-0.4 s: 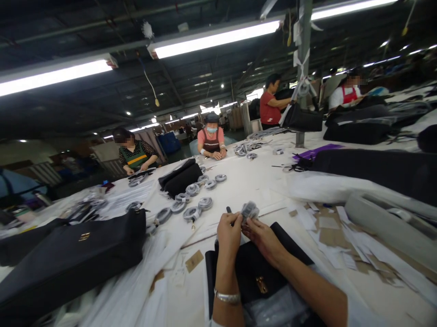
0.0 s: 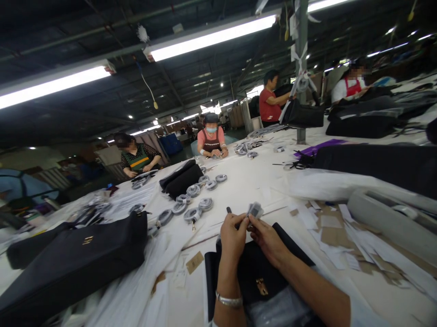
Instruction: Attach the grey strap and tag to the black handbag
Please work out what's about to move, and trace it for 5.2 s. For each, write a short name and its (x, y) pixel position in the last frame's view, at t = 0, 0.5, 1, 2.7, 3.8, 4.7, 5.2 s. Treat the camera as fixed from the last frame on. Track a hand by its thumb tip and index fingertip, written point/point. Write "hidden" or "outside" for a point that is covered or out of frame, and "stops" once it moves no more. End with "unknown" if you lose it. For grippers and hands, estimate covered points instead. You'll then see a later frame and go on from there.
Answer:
left hand: (247, 219)/(249, 215) (247, 219)/(248, 220) (249, 219)/(248, 213) (248, 217)/(245, 211) (245, 215)/(243, 209) (244, 215)/(242, 210) (241, 216)/(242, 213)
right hand: (251, 216)/(246, 217) (251, 218)/(247, 219) (254, 216)/(248, 216) (294, 197)/(295, 199) (248, 222)/(244, 223) (250, 224)/(247, 218) (245, 218)/(243, 215)

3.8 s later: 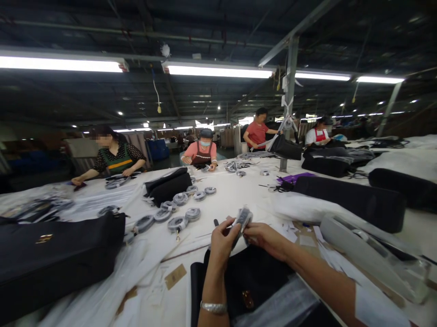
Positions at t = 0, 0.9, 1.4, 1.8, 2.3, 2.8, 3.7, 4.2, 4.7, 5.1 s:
coiled grey strap: (242, 221) (233, 222) (233, 222) (235, 223) (239, 218) (256, 217) (262, 219) (264, 220) (266, 221) (259, 221)
left hand: (240, 224)/(237, 219) (239, 223)/(236, 219) (237, 224)/(236, 222) (237, 224)/(236, 219) (238, 225)/(241, 219) (245, 228)/(247, 219) (242, 226)/(236, 222) (244, 227)/(237, 223) (245, 227)/(238, 223) (246, 227)/(241, 223)
right hand: (243, 230)/(238, 232) (244, 232)/(241, 227) (240, 227)/(236, 225) (240, 226)/(237, 228) (241, 224)/(238, 226) (247, 225)/(244, 228) (341, 230)/(338, 229) (408, 240)/(412, 252) (430, 279)/outside (359, 252)/(350, 254)

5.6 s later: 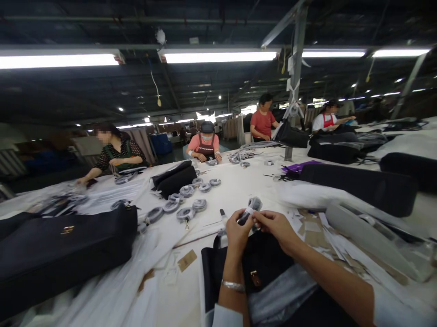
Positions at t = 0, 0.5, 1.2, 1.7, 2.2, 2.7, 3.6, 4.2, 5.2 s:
coiled grey strap: (251, 209) (252, 210) (254, 210) (251, 209) (236, 214) stops
black handbag with plastic band: (263, 282) (263, 282) (263, 282) (263, 282) (274, 299) (264, 309) (275, 298) stops
brown paper tag: (187, 260) (187, 260) (187, 260) (187, 260) (187, 260) (187, 260) (187, 260) (187, 260) (206, 260)
white paper strip: (249, 212) (251, 213) (253, 213) (249, 210) (241, 205) hidden hidden hidden hidden
left hand: (252, 216)/(249, 211) (252, 218)/(250, 213) (253, 217)/(251, 212) (250, 216)/(248, 212) (229, 192)/(229, 186) (239, 305)/(226, 273) (214, 292)/(214, 274) (174, 254)/(173, 255) (203, 237)/(199, 232)
right hand: (253, 212)/(252, 218) (252, 219)/(256, 223) (249, 217)/(252, 216) (254, 215)/(250, 217) (277, 250)/(266, 238) (292, 309)/(274, 279) (210, 243)/(203, 243) (218, 243)/(210, 245) (221, 250)/(210, 227)

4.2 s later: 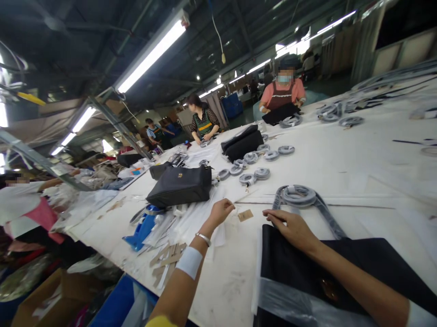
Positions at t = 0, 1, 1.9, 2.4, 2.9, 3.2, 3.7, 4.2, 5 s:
brown paper tag: (245, 215) (255, 225) (266, 218) (293, 207) hidden hidden hidden (276, 209) (253, 218)
left hand: (234, 208)/(234, 208) (252, 207)/(250, 201) (260, 187)/(260, 181) (275, 186)/(273, 177) (280, 225)/(282, 219) (282, 225)/(283, 212) (263, 209)/(266, 204) (271, 210)/(266, 196) (251, 215)/(247, 197)
right hand: (271, 216)/(263, 214) (268, 224)/(261, 200) (270, 219)/(261, 205) (295, 196)/(285, 197) (294, 217)/(296, 223) (280, 220)/(296, 234) (288, 207)/(286, 210) (282, 210)/(277, 211) (289, 204)/(282, 203)

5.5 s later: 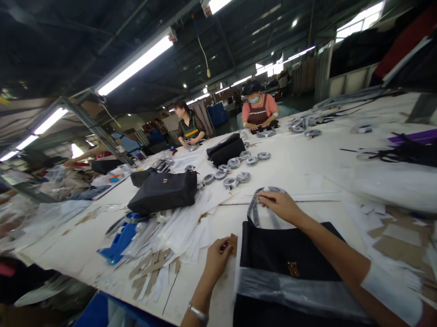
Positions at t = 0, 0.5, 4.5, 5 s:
black handbag with plastic band: (292, 277) (305, 299) hidden hidden
brown paper tag: (233, 243) (234, 235) hidden hidden
left hand: (233, 246)/(232, 239) (241, 257)/(237, 242) unknown
right hand: (260, 197)/(255, 195) (364, 260)/(364, 256) outside outside

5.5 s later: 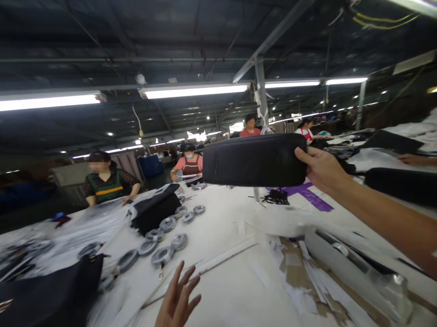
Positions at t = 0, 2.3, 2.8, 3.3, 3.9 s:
black handbag with gold clasp: (255, 161) outside outside outside outside
right hand: (294, 151)/(291, 152) outside outside (293, 315)/(274, 295) outside

